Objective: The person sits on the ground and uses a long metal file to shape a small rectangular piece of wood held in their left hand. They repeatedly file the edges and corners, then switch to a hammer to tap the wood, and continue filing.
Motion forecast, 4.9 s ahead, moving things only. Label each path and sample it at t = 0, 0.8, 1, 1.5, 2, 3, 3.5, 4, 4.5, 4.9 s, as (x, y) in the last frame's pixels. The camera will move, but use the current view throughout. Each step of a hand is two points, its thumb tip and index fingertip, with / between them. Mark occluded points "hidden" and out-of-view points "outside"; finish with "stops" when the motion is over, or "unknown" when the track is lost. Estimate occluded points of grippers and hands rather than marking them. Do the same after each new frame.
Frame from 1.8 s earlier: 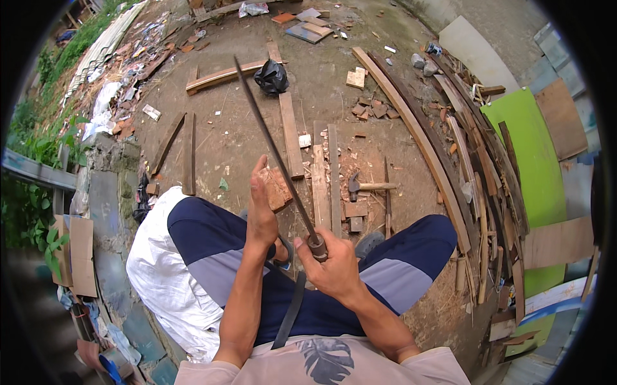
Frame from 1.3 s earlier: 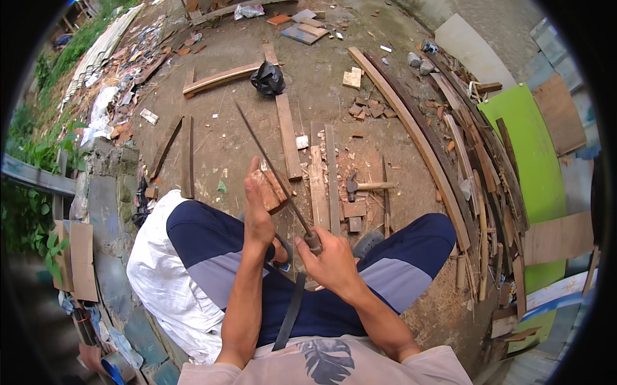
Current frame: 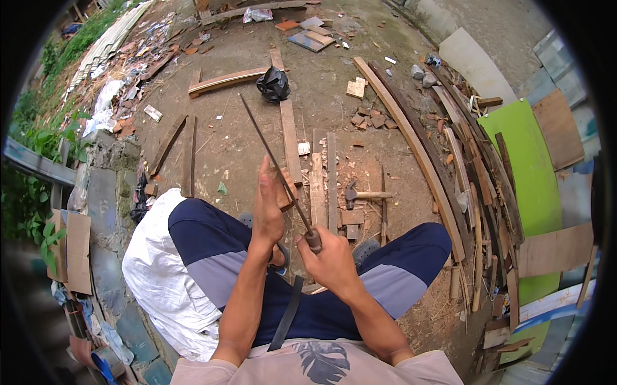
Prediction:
long machete with wooden handle: (281, 177) (278, 166) (293, 153) (276, 172) (293, 161) (285, 176) (283, 174) (305, 163) (302, 157) (292, 163)
left hand: (257, 173)/(271, 160) (261, 172)/(272, 160) (260, 171)/(272, 156) (258, 170)/(269, 159) (262, 171)/(276, 156) (267, 178)/(273, 162) (268, 174)/(282, 163) (259, 174)/(266, 160) (243, 172)/(274, 156) (258, 171)/(285, 170)

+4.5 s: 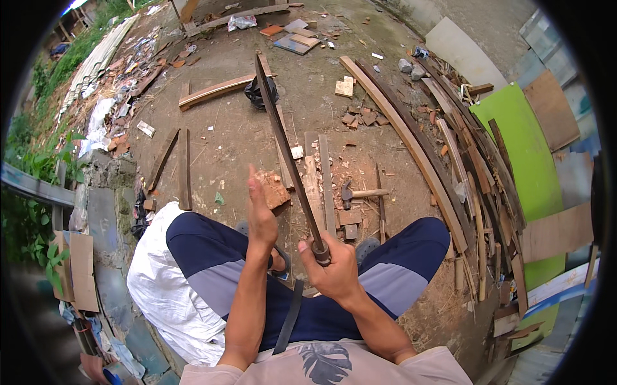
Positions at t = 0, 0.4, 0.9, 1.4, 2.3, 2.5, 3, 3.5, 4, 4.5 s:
long machete with wooden handle: (290, 164) (281, 170) (282, 183) (271, 190) (276, 218) (271, 219) (275, 213) (274, 201) (279, 197) (311, 170)
reddish-brown wooden board: (274, 191) (277, 190) (276, 193) (277, 198) (272, 207) (272, 207) (272, 207) (280, 205) stops
left hand: (234, 183)/(264, 164) (248, 181)/(276, 178) (250, 182)/(261, 169) (252, 189)/(259, 174) (333, 149)/(330, 77) (350, 149)/(356, 45) (306, 150)/(313, 108) (263, 208)/(264, 220) (266, 207)/(268, 223) (263, 210)/(269, 223)
right hand: (300, 244)/(308, 247) (297, 245)/(308, 246) (301, 238)/(310, 242) (294, 251)/(302, 251) (290, 260)/(298, 264) (288, 264)/(296, 268) (293, 260)/(302, 265) (293, 260)/(300, 265) (296, 254)/(305, 261) (306, 256)/(312, 261)

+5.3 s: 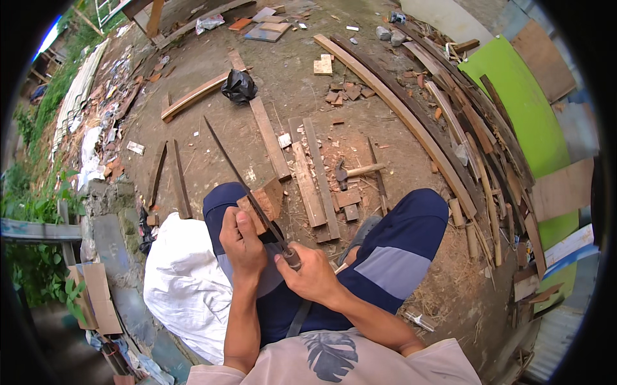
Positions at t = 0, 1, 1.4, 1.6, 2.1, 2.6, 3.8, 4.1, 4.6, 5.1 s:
long machete with wooden handle: (250, 195) (254, 196) (253, 195) (281, 174) (273, 196) (263, 187) (289, 200) (269, 175) (309, 139) (270, 191)
reddish-brown wooden board: (261, 204) (263, 206) (261, 204) (265, 204) (267, 205) (269, 201) stops
left hand: (241, 212)/(249, 224) (244, 210)/(249, 226) (240, 206)/(247, 222) (247, 207)/(251, 223) (254, 203)/(257, 222) (255, 202)/(257, 221) (253, 201)/(264, 202) (253, 198)/(258, 216) stops
right hand: (276, 257)/(287, 260) (277, 258)/(287, 262) (278, 257)/(289, 261) (283, 257)/(294, 261) (282, 265)/(293, 276) (286, 251)/(296, 256) (299, 245)/(309, 250) (299, 253)/(311, 260) (301, 243)/(306, 248) (291, 248)/(301, 250)

